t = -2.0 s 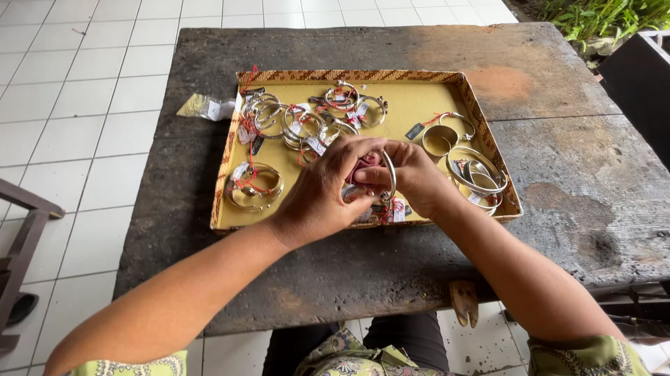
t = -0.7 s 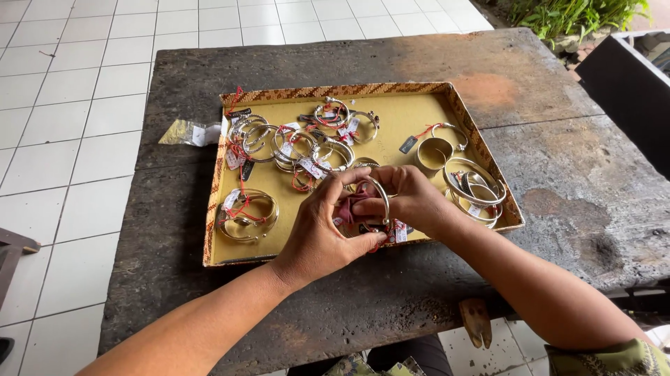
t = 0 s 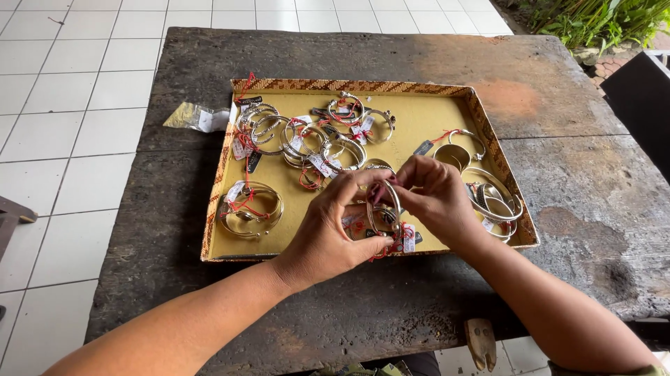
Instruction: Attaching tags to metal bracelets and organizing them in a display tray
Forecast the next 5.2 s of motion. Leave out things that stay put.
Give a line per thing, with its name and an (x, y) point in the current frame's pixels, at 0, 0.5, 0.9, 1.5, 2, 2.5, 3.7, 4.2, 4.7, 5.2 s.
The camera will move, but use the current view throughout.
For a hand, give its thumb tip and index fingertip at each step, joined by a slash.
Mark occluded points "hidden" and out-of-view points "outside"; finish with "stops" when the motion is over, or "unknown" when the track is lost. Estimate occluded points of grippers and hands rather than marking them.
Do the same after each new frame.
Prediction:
silver open bangle with tag: (384, 207) (388, 213) (385, 211) (383, 210) (378, 207) (381, 213) (389, 216) (395, 212) (378, 211) (368, 198)
maroon polishing cloth: (383, 190) (374, 208) (386, 195) (381, 194) (367, 199) (375, 191) (368, 211) (375, 203) (403, 191) (391, 195)
left hand: (395, 241)/(389, 172) (394, 249)/(392, 176) (393, 245)/(391, 209) (389, 229)/(387, 212) (395, 245)/(385, 196) (392, 239)/(391, 208) (391, 244)/(397, 176) (400, 251)/(398, 178) (373, 205)/(390, 214) (360, 178)/(376, 187)
right hand: (380, 191)/(387, 188) (357, 214)/(371, 206) (392, 191)/(395, 180) (387, 191)/(398, 187) (367, 205)/(384, 202) (390, 194)/(394, 186) (358, 218)/(372, 210) (375, 208)/(392, 201) (396, 189)/(395, 183) (382, 197)/(385, 204)

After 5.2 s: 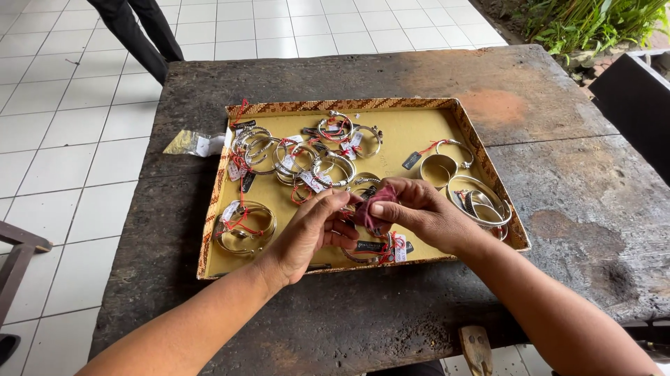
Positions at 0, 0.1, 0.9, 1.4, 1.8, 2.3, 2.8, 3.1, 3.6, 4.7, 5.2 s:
maroon polishing cloth: (376, 208) (373, 205) (385, 203) (384, 206) (392, 211) (371, 229) (379, 223) (376, 216) (380, 218) (371, 229) (372, 235)
left hand: (344, 193)/(363, 201) (349, 199)/(363, 204) (360, 213)/(350, 240) (357, 216)/(343, 239) (357, 222)/(349, 240) (347, 210)/(353, 183) (362, 226)/(359, 181) (341, 203)/(358, 186) (347, 211)/(353, 185) (336, 203)/(351, 188) (331, 199)/(358, 189)
right hand: (367, 210)/(371, 217) (365, 207)/(368, 216) (382, 205)/(376, 209) (380, 208)/(380, 215) (388, 217)/(387, 221) (363, 237)/(365, 235) (366, 238)/(380, 236) (371, 226)/(380, 230) (368, 225)/(371, 225) (369, 230)/(365, 232) (370, 237)/(364, 237)

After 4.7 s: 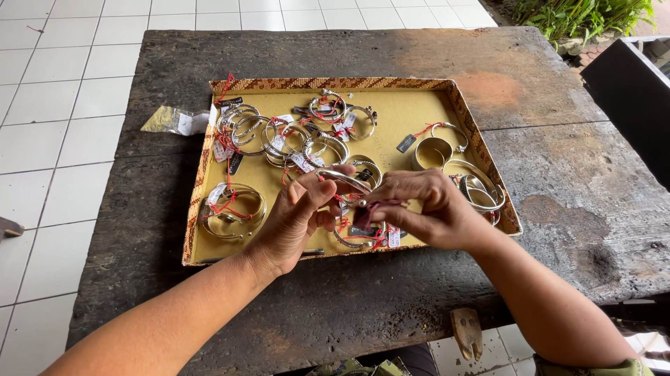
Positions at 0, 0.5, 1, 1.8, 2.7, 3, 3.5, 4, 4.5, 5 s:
silver open bangle with tag: (344, 187) (344, 192) (344, 191) (346, 189) (346, 194) (378, 177) (374, 182) (358, 179) (364, 179) (366, 197)
maroon polishing cloth: (371, 213) (372, 220) (368, 215) (359, 227) (370, 226) (388, 165) (385, 164) (385, 183) (393, 170) (396, 176)
left hand: (333, 186)/(348, 171) (329, 182)/(355, 172) (332, 184)/(354, 169) (341, 192)/(356, 161) (328, 181)/(360, 177) (344, 194)/(365, 196) (353, 197)/(364, 224) (323, 169)/(340, 178) (353, 191)/(357, 175) (361, 204)/(367, 215)
right hand: (368, 214)/(364, 216) (370, 222)/(364, 222) (359, 228)/(364, 226) (345, 240)/(347, 230) (358, 237)/(363, 222) (390, 172)/(388, 170) (386, 166)/(383, 155) (377, 183)/(378, 183) (373, 178)/(376, 154) (375, 183)/(366, 178)

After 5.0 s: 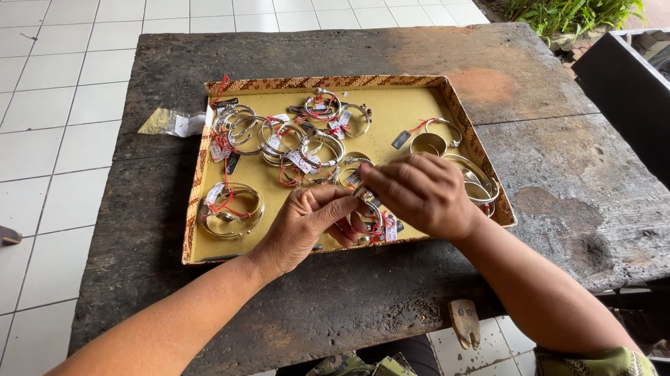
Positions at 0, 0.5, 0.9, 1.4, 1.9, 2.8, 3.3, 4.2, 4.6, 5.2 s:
silver open bangle with tag: (362, 192) (371, 190) (365, 202) (366, 208) (357, 209) (389, 183) (392, 174) (373, 185) (388, 180) (384, 182)
maroon polishing cloth: (391, 172) (394, 179) (382, 198) (365, 192) (357, 194) (390, 161) (390, 152) (372, 174) (392, 161) (385, 163)
left hand: (357, 199)/(364, 211) (363, 202)/(368, 210) (370, 212)/(370, 215) (370, 212)/(368, 213) (365, 214)/(359, 219) (374, 198)/(382, 206) (373, 178)/(382, 185) (385, 189)/(389, 194) (375, 186)/(383, 191) (374, 186)/(380, 189)
right hand: (370, 178)/(361, 174) (378, 192)/(380, 184) (366, 209)/(376, 199) (365, 170)/(351, 187) (368, 183)/(365, 204) (394, 135)/(375, 170) (391, 132)/(388, 178) (379, 159)/(377, 177) (400, 154)/(374, 150) (395, 150)/(368, 146)

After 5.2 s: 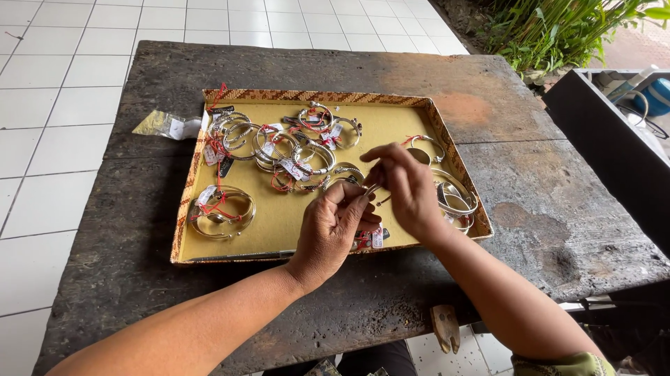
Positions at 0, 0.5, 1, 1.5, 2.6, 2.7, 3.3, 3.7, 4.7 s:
maroon polishing cloth: (377, 175) (388, 173) (388, 171) (388, 169) (387, 186) (382, 178) (383, 170) (374, 163) (385, 180)
left hand: (365, 197)/(370, 200) (370, 197)/(377, 199) (376, 204)/(382, 210) (357, 187)/(365, 175) (380, 203)/(377, 213) (375, 201)/(372, 211) (362, 194)/(367, 195) (355, 200)/(361, 193) (366, 189)/(370, 187)
right hand: (386, 163)/(362, 159) (381, 142)/(392, 181) (380, 163)/(386, 197) (379, 140)/(394, 182) (370, 143)/(372, 196) (377, 145)/(379, 191) (375, 177)/(346, 152) (364, 167)/(355, 163) (366, 171)/(356, 158)

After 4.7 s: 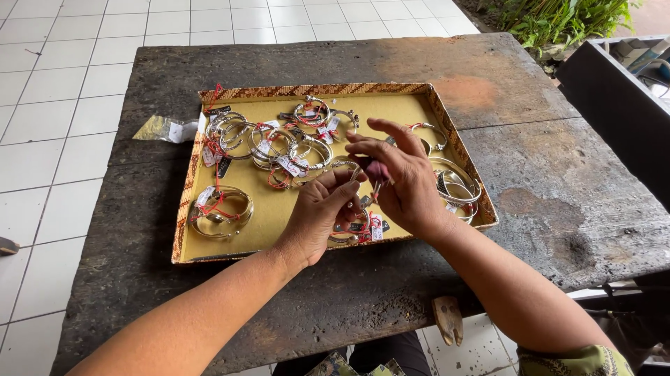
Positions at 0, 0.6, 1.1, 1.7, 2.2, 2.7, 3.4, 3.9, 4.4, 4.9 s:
silver open bangle with tag: (364, 183) (366, 180) (365, 179) (361, 172) (364, 178) (366, 178) (360, 169) (359, 176) (363, 173) (364, 169)
maroon polishing cloth: (377, 170) (379, 158) (360, 163) (357, 158) (375, 159) (359, 163) (400, 139) (387, 156) (375, 169) (381, 164)
left hand: (361, 180)/(366, 177) (356, 176)/(360, 184) (351, 179)/(352, 183) (353, 176)/(353, 181) (354, 180)/(356, 185) (356, 178)/(355, 185) (341, 167)/(342, 169) (359, 181)/(360, 183) (356, 181)/(360, 182) (352, 181)/(356, 179)
right hand: (357, 163)/(346, 149) (358, 156)/(348, 149) (342, 164)/(333, 185) (344, 170)/(333, 193) (355, 158)/(353, 128) (351, 166)/(337, 171) (388, 136)/(362, 125) (370, 167)/(340, 146) (375, 169)/(358, 167) (372, 165)/(357, 157)

